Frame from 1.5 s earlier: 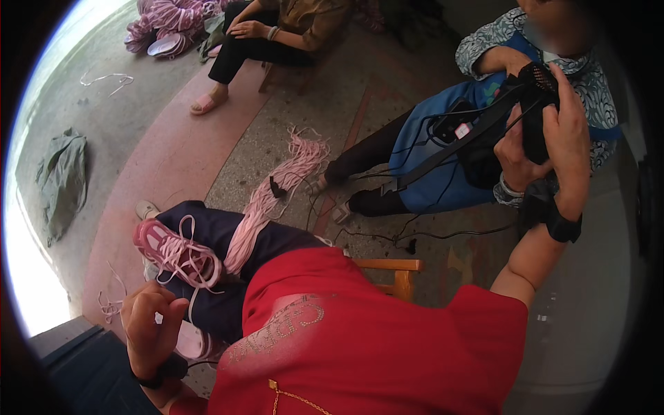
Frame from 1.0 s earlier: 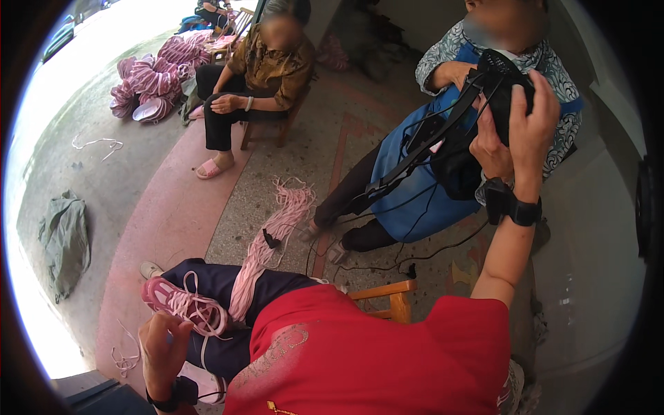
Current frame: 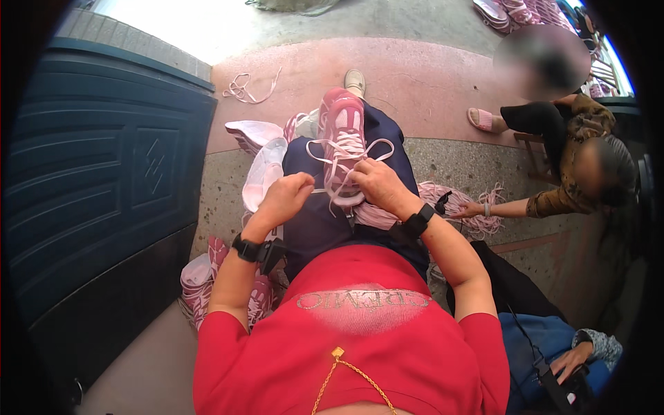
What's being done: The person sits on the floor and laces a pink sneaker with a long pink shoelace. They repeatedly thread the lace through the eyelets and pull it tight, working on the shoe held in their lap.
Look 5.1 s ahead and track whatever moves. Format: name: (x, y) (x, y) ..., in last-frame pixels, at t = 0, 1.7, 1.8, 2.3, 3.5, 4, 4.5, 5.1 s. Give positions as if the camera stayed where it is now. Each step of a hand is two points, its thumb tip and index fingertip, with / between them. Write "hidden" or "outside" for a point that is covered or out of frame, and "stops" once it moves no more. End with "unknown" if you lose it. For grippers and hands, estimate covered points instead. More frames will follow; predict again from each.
pink shoelace: (344, 151) (385, 178) (370, 174) (349, 150) (355, 166) (360, 172) (350, 164) (352, 165)
left hand: (311, 188)/(310, 182) (343, 152)/(344, 144) (347, 156)/(343, 149) (338, 151)/(339, 150) (343, 157)/(346, 150) (359, 187)/(364, 185) (211, 170)/(214, 169) (315, 175)/(313, 175)
right hand: (357, 184)/(352, 177) (483, 186)/(463, 178) (454, 170)/(437, 172) (352, 180)/(356, 174) (365, 253)/(374, 266) (359, 258)/(368, 265) (405, 189)/(406, 181) (394, 197)/(396, 197)

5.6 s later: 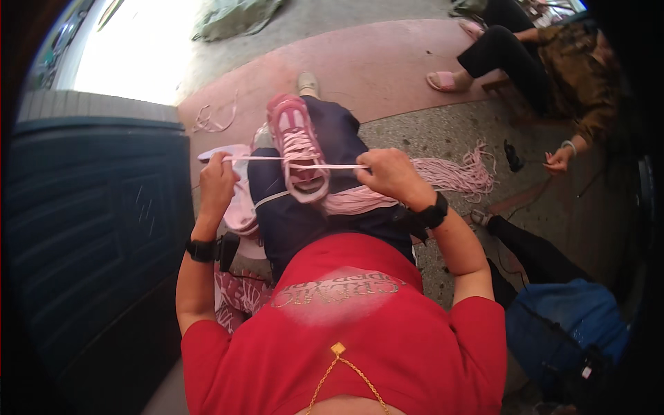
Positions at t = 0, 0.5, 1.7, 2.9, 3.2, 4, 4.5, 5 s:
left hand: (227, 161)/(232, 158) (253, 195)/(243, 185) (281, 172)/(281, 174) (290, 177)/(291, 170) (314, 182)/(314, 179) (300, 151)/(296, 155) (299, 116)/(295, 118) (268, 129)/(268, 124)
right hand: (361, 169)/(365, 163) (371, 133)/(372, 138) (351, 149)/(346, 140) (328, 159)/(330, 158) (326, 161)/(327, 159) (338, 161)/(335, 153) (345, 191)/(346, 189) (341, 187)/(342, 186)

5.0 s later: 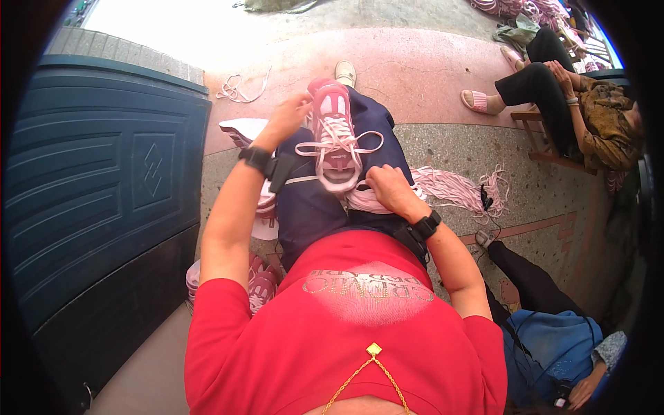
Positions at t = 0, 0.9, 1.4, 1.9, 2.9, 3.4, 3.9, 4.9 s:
pink sneaker upper: hidden hidden hidden hidden (286, 126) (301, 141) (320, 138) (333, 127)
pink shoelace: hidden (536, 289) (516, 297) (451, 209) (396, 165) (361, 140) (362, 153) (365, 177)
left hand: (306, 108)/(306, 102) (235, 160)/(229, 151) (239, 153)/(235, 144) (245, 161)/(243, 157) (248, 159)/(242, 167) (274, 167)/(276, 167) (299, 162)/(296, 155) (321, 151)/(304, 143)
right hand: (369, 182)/(369, 181) (574, 344)/(579, 344) (572, 326)/(573, 321) (460, 216)/(456, 206) (254, 200)/(262, 190) (354, 148)/(352, 161) (350, 163)/(343, 167) (366, 140)/(370, 133)

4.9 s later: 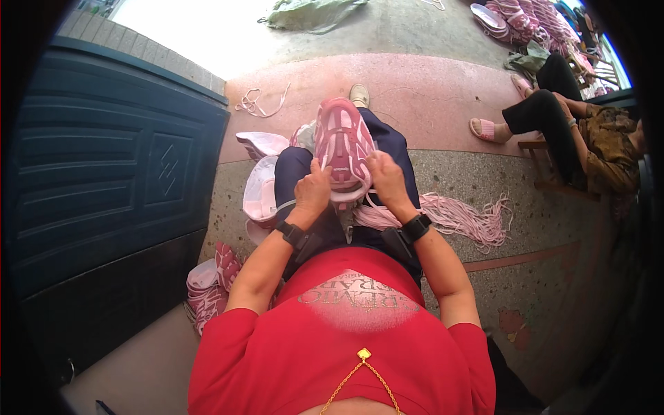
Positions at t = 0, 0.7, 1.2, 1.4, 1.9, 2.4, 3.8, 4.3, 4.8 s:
pink sneaker upper: (343, 148) (334, 143) (333, 140) (333, 138) (334, 138) (332, 136) (349, 152) stops
pink shoelace: (368, 197) (363, 194) (349, 140) (347, 137) (340, 138) (340, 137) (418, 177) (394, 145) (397, 182)
left hand: (329, 169)/(314, 160) (326, 175)/(318, 169) (335, 138)/(337, 130) (334, 142)/(337, 130) (332, 139)/(335, 125) (332, 138)/(335, 123) (51, 228)/(54, 227) (165, 131)/(164, 117) (403, 167)/(398, 176)
right hand: (371, 161)/(376, 156) (361, 162)/(366, 166) (355, 138)/(355, 141) (353, 141)/(355, 142) (347, 139)/(351, 143) (345, 141)/(346, 144) unknown

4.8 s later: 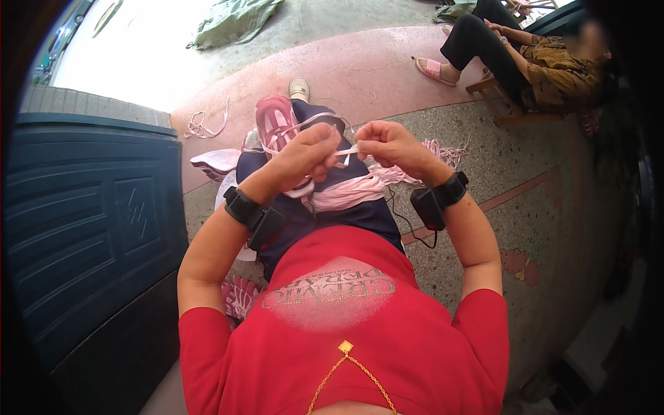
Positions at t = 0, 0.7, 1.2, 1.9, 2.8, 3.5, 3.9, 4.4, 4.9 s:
pink shoelace: (337, 151) (320, 114) (303, 119) (308, 117) (320, 108) (294, 125) (295, 122) (289, 124) (270, 134)
left hand: (338, 135)/(337, 145) (338, 141)/(335, 145) (264, 125)/(261, 129) (284, 126)/(288, 131) (280, 132)/(287, 132) (293, 137)/(285, 140) (293, 135)/(285, 137) (252, 154)/(257, 149) (264, 140)/(264, 143)
right hand: (359, 144)/(355, 143) (341, 132)/(332, 149) (450, 51)/(442, 50) (303, 132)/(305, 135) (291, 129)/(293, 129) (299, 138)/(298, 135) (298, 137)/(294, 134) (277, 193)/(276, 192) (278, 126)/(290, 128)

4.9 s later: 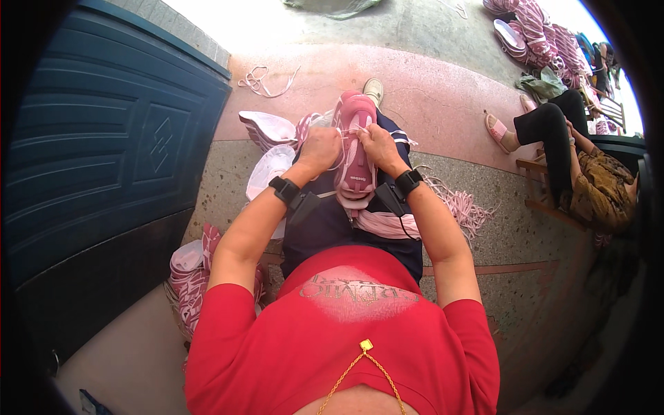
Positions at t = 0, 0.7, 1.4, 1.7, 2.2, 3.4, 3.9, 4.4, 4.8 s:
pink sneaker upper: (355, 147) (357, 147) (356, 145) (360, 149) (363, 132) (359, 150) stops
pink shoelace: (347, 134) (356, 137) (382, 137) (370, 144) (402, 150) (389, 160) (454, 147) (510, 138) (498, 125)
left hand: (340, 137)/(337, 139) (350, 138)/(345, 135) (342, 146)/(346, 142) (347, 159)/(354, 147) (404, 179)/(405, 179) (353, 138)/(347, 130) (356, 136)/(359, 127) (355, 133)/(355, 125) (357, 117)/(355, 114)
right hand: (359, 131)/(367, 137) (367, 130)/(368, 139) (352, 147)/(356, 148) (360, 170)/(362, 170) (404, 159)/(392, 160) (410, 174)/(397, 175) unknown

